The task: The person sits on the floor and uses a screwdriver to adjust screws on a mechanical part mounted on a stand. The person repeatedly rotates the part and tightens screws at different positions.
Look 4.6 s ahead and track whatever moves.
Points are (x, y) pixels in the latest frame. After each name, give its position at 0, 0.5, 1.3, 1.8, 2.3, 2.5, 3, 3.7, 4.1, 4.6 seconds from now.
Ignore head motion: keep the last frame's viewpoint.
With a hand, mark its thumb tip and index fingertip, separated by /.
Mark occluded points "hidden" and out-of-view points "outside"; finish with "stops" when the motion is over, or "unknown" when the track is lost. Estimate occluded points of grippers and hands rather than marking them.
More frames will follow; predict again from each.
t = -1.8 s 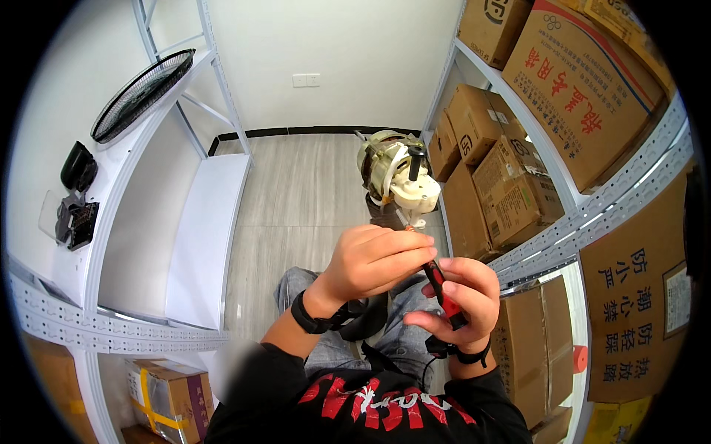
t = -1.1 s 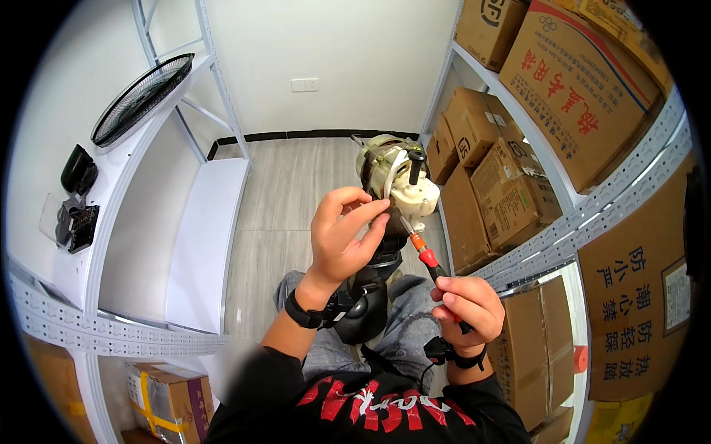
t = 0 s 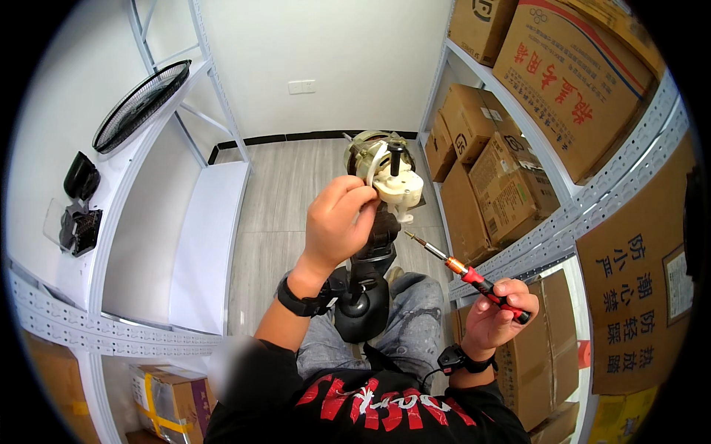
red and black screwdriver: (469, 275) (465, 278) (450, 262) (434, 258) (423, 260) (410, 267) (387, 276) (387, 268) (382, 257) (378, 249)
fan motor on black stand: (383, 173) (383, 173) (391, 170) (393, 172) (393, 176) (389, 176) (392, 178) (396, 172) (398, 167) (406, 165)
left hand: (371, 201)/(369, 193) (359, 202)/(356, 185) (384, 210)/(383, 195) (380, 211)/(378, 193) (381, 216)/(378, 198) (375, 215)/(371, 197) (370, 215)/(367, 209) (387, 214)/(386, 211) (373, 186)/(382, 169) (389, 184)/(426, 129)
right hand: (504, 324)/(511, 298) (504, 327)/(511, 300) (475, 310)/(487, 290) (444, 303)/(459, 289) (420, 303)/(435, 293) (407, 309)/(418, 295) (374, 312)/(382, 296) (376, 273)/(368, 247) (372, 258)/(362, 238) (366, 247)/(358, 233)

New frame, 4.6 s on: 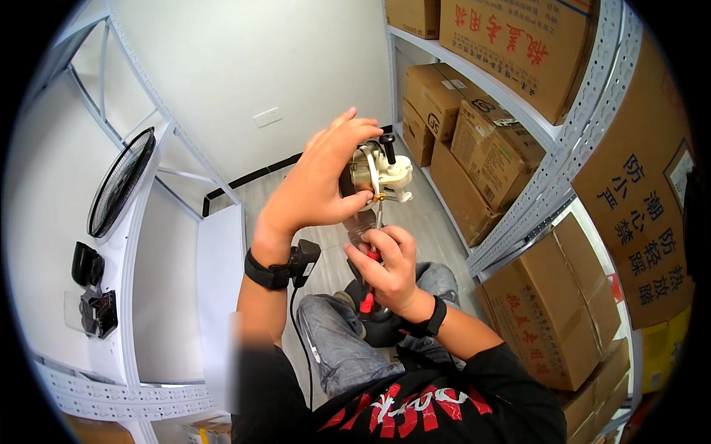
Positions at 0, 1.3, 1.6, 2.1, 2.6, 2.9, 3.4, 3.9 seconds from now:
red and black screwdriver: (373, 255) (419, 242) (411, 240) (407, 244) (423, 237) (424, 235) (441, 223) (459, 217)
fan motor on black stand: (371, 169) (358, 174) (350, 174) (356, 174) (365, 178) (363, 173) (355, 175) (376, 169)
left hand: (363, 191)/(378, 127) (338, 191)/(340, 126) (338, 193)/(308, 144) (356, 204)/(319, 148) (374, 203)/(329, 154) (379, 202)/(333, 153) (362, 193)/(319, 158) (364, 199)/(362, 131)
right hand: (362, 257)/(349, 246) (387, 238)/(378, 231) (378, 236)/(367, 229) (380, 242)/(366, 233) (399, 243)/(392, 227) (421, 248)/(414, 204) (465, 245)/(458, 217) (474, 233)/(473, 216)

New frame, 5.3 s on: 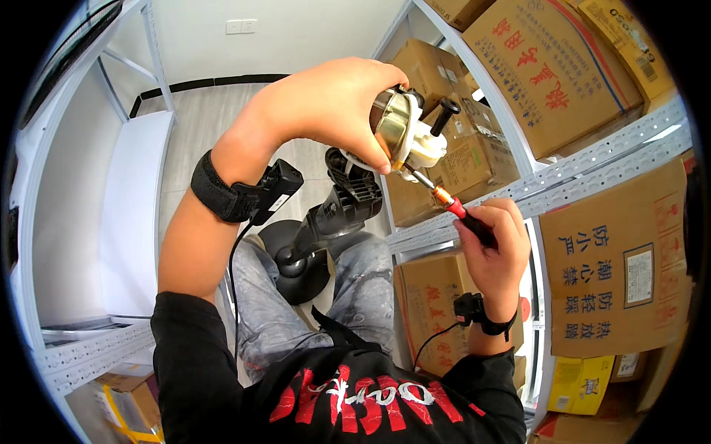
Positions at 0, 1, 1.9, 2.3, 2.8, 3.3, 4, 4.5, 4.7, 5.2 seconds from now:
red and black screwdriver: (457, 209) (462, 217) (461, 212) (442, 197) (439, 198) (441, 194) (432, 185) (432, 189) (433, 198) (435, 198)
fan motor on black stand: (401, 131) (404, 140) (405, 138) (386, 122) (381, 126) (374, 119) (370, 116) (375, 120) stops
left hand: (378, 161)/(404, 92) (378, 171)/(401, 95) (376, 170)/(405, 90) (355, 157)/(400, 69) (355, 163)/(395, 77) (356, 158)/(385, 73) (353, 157)/(377, 72) (356, 157)/(384, 72) (358, 153)/(387, 72) (360, 153)/(388, 73)
right hand: (458, 221)/(473, 208) (462, 228)/(477, 221) (460, 223)/(471, 211) (459, 222)/(465, 202) (453, 230)/(458, 213) (444, 208)/(455, 207) (438, 199)/(450, 199) (437, 210)/(448, 205) stops

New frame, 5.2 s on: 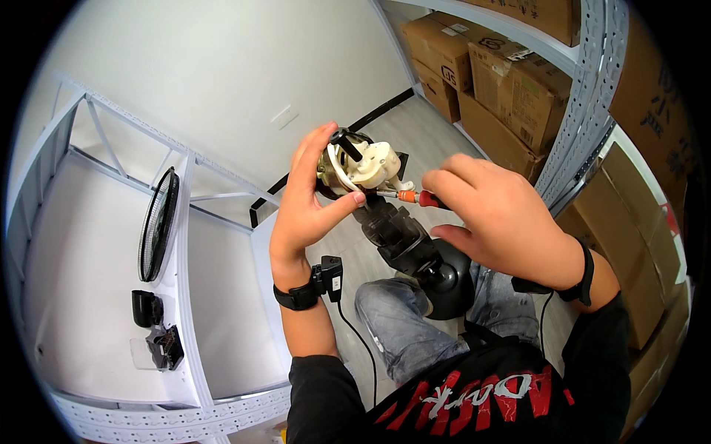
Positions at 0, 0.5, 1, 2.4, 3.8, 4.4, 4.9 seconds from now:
red and black screwdriver: (428, 199) (427, 197) (430, 199) (430, 199) (420, 209) (415, 208) (421, 201)
right hand: (443, 210)/(436, 196) (443, 205)/(444, 194) (440, 205)/(451, 198) (445, 211)/(433, 197) (455, 232)/(435, 220) (452, 224)/(439, 213) (448, 222)/(446, 202)

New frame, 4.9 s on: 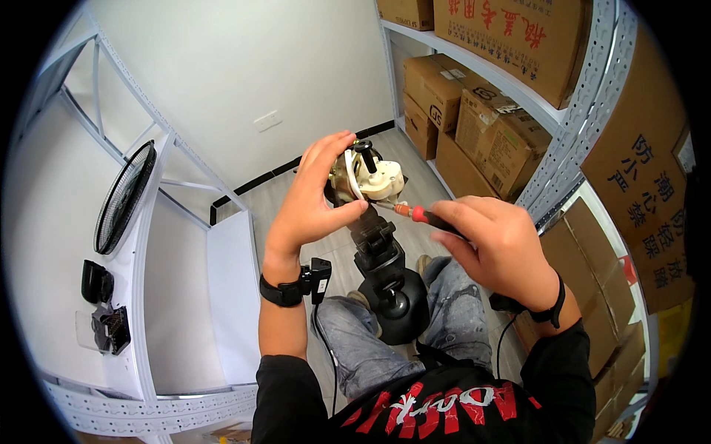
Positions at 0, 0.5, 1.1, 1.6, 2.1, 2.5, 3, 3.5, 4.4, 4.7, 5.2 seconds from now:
red and black screwdriver: (420, 214) (419, 213) (419, 212) (416, 210) (402, 208) (407, 211) (419, 220) (419, 210) (405, 215) stops
fan motor on black stand: (363, 178) (362, 176) (362, 177) (349, 178) (325, 178) (323, 177) (370, 175) (362, 175) (348, 176) (338, 174) (327, 172)
left hand: (358, 204)/(353, 136) (357, 204)/(352, 136) (358, 204)/(353, 135) (356, 201)/(351, 137) (345, 202)/(341, 136) (341, 200)/(337, 136) (361, 206)/(355, 139) unknown
right hand: (439, 236)/(442, 217) (444, 231)/(437, 213) (440, 229)/(433, 210) (438, 239)/(427, 218) (428, 239)/(433, 222) (427, 228)/(433, 222) (451, 245)/(437, 234) (441, 227)/(442, 205) (434, 247)/(430, 231) (440, 232)/(433, 226) (426, 237)/(423, 223)

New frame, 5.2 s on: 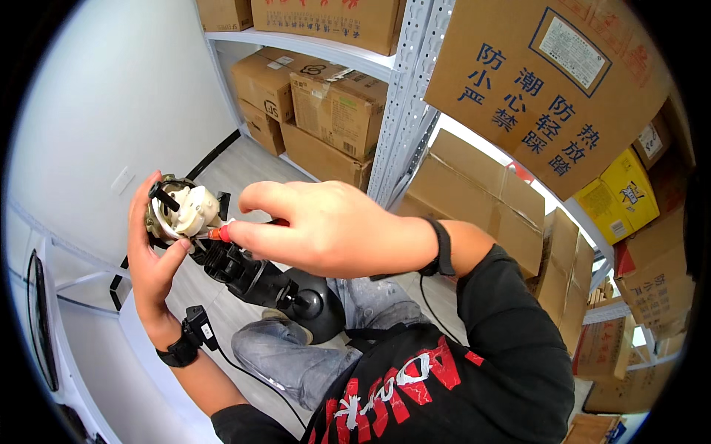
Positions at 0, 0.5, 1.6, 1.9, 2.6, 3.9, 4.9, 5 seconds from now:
red and black screwdriver: (227, 233) (242, 228) (212, 264) (207, 289) (218, 352) hidden hidden hidden
fan motor on black stand: (183, 210) (208, 199) (197, 205) (188, 214) (170, 228) (222, 174) stops
left hand: (180, 240)/(157, 177) (192, 238)/(163, 176) (184, 246)/(161, 173) (175, 253)/(141, 193) (153, 254)/(134, 204) unknown
right hand: (260, 245)/(248, 233) (268, 240)/(265, 222) (228, 287)/(221, 277) (254, 335)/(218, 340) (273, 391)/(260, 398) (355, 248)/(360, 247) (342, 256)/(338, 252) (342, 257)/(337, 252)

